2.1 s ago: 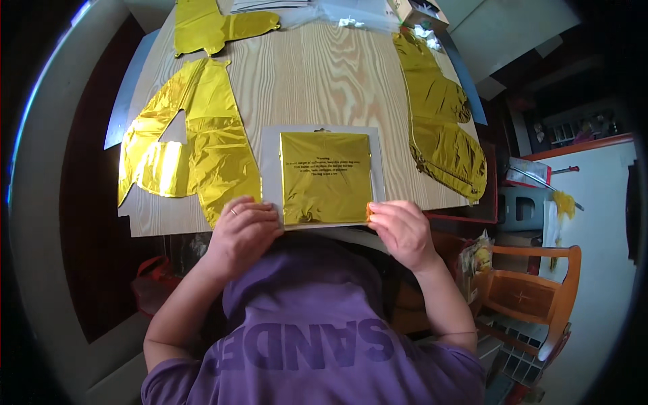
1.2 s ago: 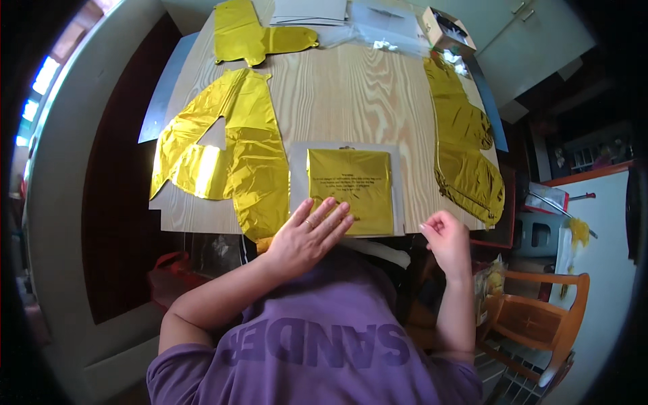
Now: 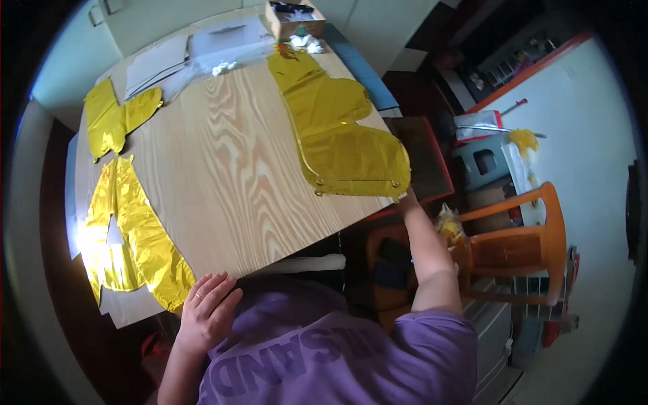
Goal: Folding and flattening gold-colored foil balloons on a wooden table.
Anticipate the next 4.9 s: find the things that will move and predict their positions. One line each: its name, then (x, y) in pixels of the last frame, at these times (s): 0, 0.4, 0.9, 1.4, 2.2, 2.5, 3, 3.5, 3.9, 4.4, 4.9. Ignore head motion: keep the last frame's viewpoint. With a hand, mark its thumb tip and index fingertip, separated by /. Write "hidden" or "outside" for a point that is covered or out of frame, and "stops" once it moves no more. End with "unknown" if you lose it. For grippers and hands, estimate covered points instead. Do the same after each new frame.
left hand: (231, 303)/(238, 292) (247, 298)/(255, 272) (261, 322)/(288, 304) (236, 325)/(245, 306) (232, 322)/(235, 309) (154, 246)/(127, 214) (124, 238)/(111, 214) (125, 262)/(113, 240) unknown
right hand: (386, 188)/(383, 185) (399, 184)/(399, 179) (266, 279)/(272, 270) (218, 316)/(213, 304) (208, 308)/(208, 288) (295, 252)/(296, 252) (401, 279)/(404, 284) (381, 266)/(386, 280) (383, 281)/(393, 292) (375, 278)/(396, 283) (538, 279)/(503, 254)

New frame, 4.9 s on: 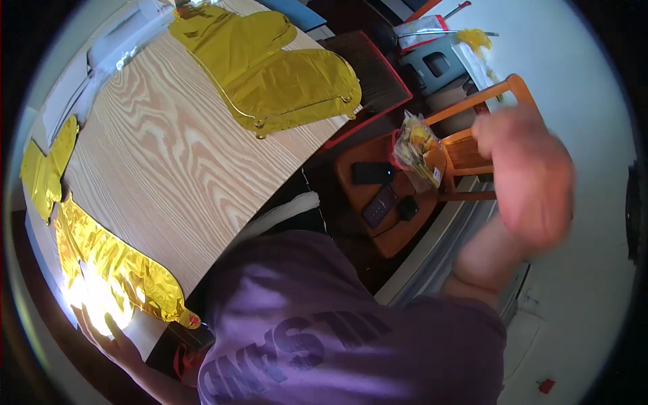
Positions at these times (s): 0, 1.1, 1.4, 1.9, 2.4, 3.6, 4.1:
left hand: (101, 313)/(81, 302) (161, 314)/(134, 299) (173, 306)/(151, 296) (198, 324)/(184, 310) (179, 319)/(170, 313) (151, 311)/(146, 300) (155, 320)/(137, 295)

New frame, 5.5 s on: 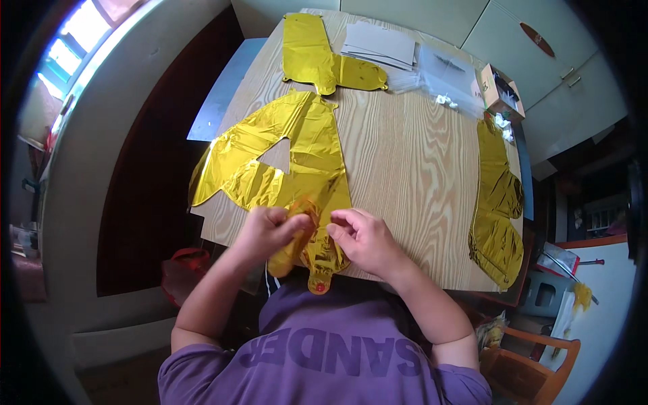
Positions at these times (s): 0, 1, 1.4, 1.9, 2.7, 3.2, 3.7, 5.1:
gold foil letter A balloon: (298, 162) (274, 154) (259, 145) (206, 158) (161, 169) (354, 175) (382, 177) (390, 199)
long gold foil letter balloon: (495, 202) (495, 202) (495, 202) (495, 202) (495, 202) (495, 202) (495, 202) (491, 188)
left hand: (304, 220)/(288, 235) (311, 169)/(292, 114) (238, 116)/(235, 123) (158, 132)/(167, 135) (181, 152)/(181, 154) (381, 191)/(391, 155) (378, 184)/(374, 146) (474, 171)/(471, 157)
right hand: (325, 233)/(335, 215) (313, 179)/(316, 150) (311, 185)/(316, 143) (309, 169)/(319, 132) (314, 147)/(329, 127) (455, 208)/(459, 194) (422, 263)/(431, 230) (504, 163)/(504, 167)

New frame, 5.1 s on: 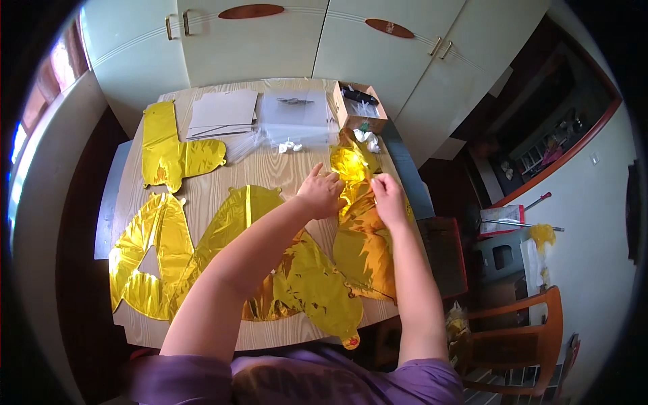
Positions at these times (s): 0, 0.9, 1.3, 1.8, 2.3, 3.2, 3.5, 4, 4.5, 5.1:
long gold foil letter balloon: (362, 213) (539, 245) (327, 251) (270, 226) (268, 263) (260, 258) (252, 257) stops
left hand: (342, 202)/(337, 189) (360, 200)/(355, 162) (343, 222)/(355, 200) (272, 305)/(280, 299) (232, 319)/(217, 299) (185, 195)/(182, 187) (178, 183)/(180, 183) (179, 177)/(178, 175) (178, 188)/(182, 181) (180, 173)/(175, 176)
right hand: (372, 180)/(375, 182) (555, 257)/(553, 241) (346, 210)/(332, 207) (316, 159)/(309, 140) (269, 185)/(281, 185) (263, 214)/(267, 194) (232, 197)/(235, 186) (204, 176)/(203, 170) (193, 188)/(194, 176) (193, 181)/(192, 172)

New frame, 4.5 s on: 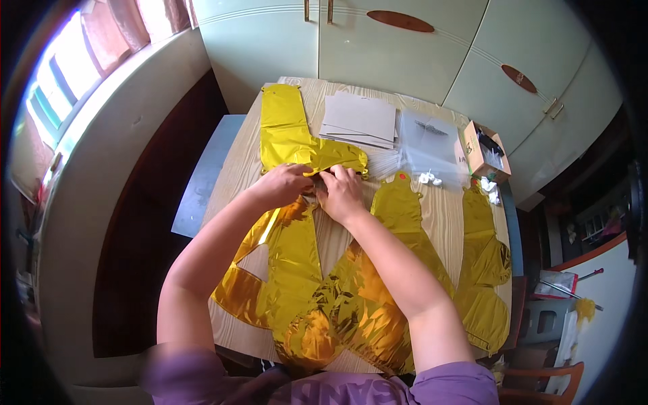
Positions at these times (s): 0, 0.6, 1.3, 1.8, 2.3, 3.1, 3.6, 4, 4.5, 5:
gold foil letter L balloon: (296, 144) (297, 142) (318, 142) (304, 130) (165, 62) (431, 192) (401, 293) (385, 318) (384, 331) (394, 324)
left hand: (303, 186)/(310, 181) (306, 170)/(298, 171) (294, 134)/(289, 142) (290, 136)/(287, 136) (140, 59)/(141, 58) (349, 330)/(362, 304) (344, 336)/(354, 319) (354, 310)/(359, 285) (349, 322)/(359, 302) (366, 329)/(386, 303)
right hand: (318, 191)/(322, 177) (324, 185)/(324, 174) (316, 191)/(315, 189) (310, 181)/(323, 164) (300, 183)/(313, 165) (495, 189)/(495, 182) (428, 353)/(424, 343) (409, 372)/(405, 363) (404, 400)/(411, 398) (430, 360)/(426, 363)

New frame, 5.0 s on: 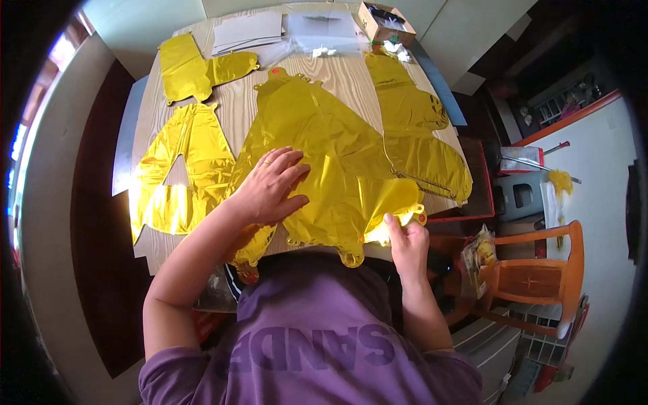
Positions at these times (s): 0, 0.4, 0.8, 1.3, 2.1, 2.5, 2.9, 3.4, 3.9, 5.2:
long gold foil letter balloon: (289, 96) (289, 96) (289, 96) (289, 96) (289, 96) (289, 96) (289, 96) (289, 96) (311, 111) (301, 108)
gold foil letter L balloon: (329, 187) (330, 186) (326, 181) (315, 183) (315, 183) (311, 183) (310, 182) (309, 171) stops
left hand: (301, 200)/(308, 164) (307, 200)/(316, 165) (313, 208)/(326, 181) (296, 215)/(324, 178) (300, 206)/(324, 173) (327, 206)/(343, 188) (327, 207)/(344, 190) (309, 167)/(310, 135) (311, 168)/(311, 137) (281, 155)/(280, 135)
right hand: (386, 217)/(387, 226) (390, 219)/(387, 228) (365, 222)/(371, 222) (350, 246)/(347, 227) (354, 224)/(344, 201) (356, 235)/(344, 204) (361, 244)/(351, 231) (367, 243)/(346, 222) (350, 127)/(356, 117) (334, 151)/(326, 121)

